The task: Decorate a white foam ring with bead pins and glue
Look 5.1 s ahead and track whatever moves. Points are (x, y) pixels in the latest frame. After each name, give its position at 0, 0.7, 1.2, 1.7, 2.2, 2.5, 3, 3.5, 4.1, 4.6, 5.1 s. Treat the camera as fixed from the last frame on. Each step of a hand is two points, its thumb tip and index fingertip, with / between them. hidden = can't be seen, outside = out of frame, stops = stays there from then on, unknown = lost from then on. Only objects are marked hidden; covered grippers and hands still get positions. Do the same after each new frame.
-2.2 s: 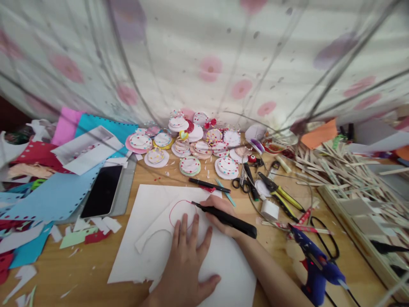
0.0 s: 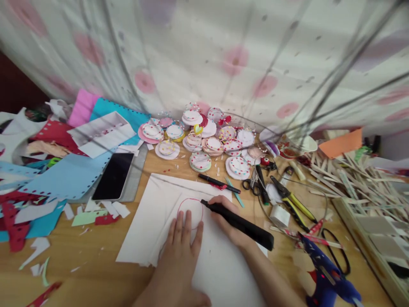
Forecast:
black marker pen: (240, 224) (238, 229) (239, 234) (238, 233) (237, 240) (237, 246) (244, 254) (237, 253) (235, 256) (231, 243) (228, 247)
white foam sheet with red circle and cutout: (210, 254) (211, 255) (211, 255) (211, 255) (211, 255) (211, 255) (211, 255) (211, 255) (211, 254) (214, 252) (214, 247)
left hand: (213, 306)/(203, 224) (212, 301)/(202, 224) (210, 300)/(202, 224) (211, 299)/(202, 224) (213, 305)/(202, 224) (211, 299)/(202, 224) (214, 302)/(202, 223) (215, 306)/(202, 225) (215, 305)/(202, 223) (212, 296)/(202, 222) (225, 290)/(201, 222)
right hand: (214, 213)/(211, 207) (213, 213)/(208, 207) (213, 216)/(208, 210) (214, 215)/(209, 209) (213, 220)/(210, 213) (213, 221)/(210, 215) (215, 224)/(213, 218) (213, 223)/(209, 218) (211, 224)/(211, 227) (209, 221)/(209, 216) (207, 224)/(206, 220)

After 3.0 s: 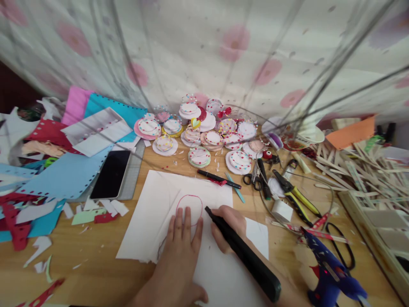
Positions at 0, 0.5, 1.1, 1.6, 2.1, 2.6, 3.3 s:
black marker pen: (243, 252) (236, 251) (234, 254) (230, 241) (227, 245) (231, 251) (236, 225)
white foam sheet with red circle and cutout: (210, 251) (210, 251) (211, 250) (213, 247) (214, 243) (215, 242) (209, 238)
plain white backing sheet: (171, 219) (171, 219) (171, 219) (171, 219) (171, 219) (171, 219) (178, 228)
left hand: (213, 297)/(201, 219) (214, 301)/(202, 221) (214, 299)/(201, 219) (212, 291)/(201, 218) (224, 285)/(200, 218) (224, 285)/(201, 218) (171, 246)/(171, 215)
right hand: (214, 222)/(211, 215) (212, 220)/(207, 215) (209, 222)/(210, 224) (207, 218)/(207, 213) (206, 221)/(205, 217) (208, 225)/(207, 221) (212, 214)/(210, 208)

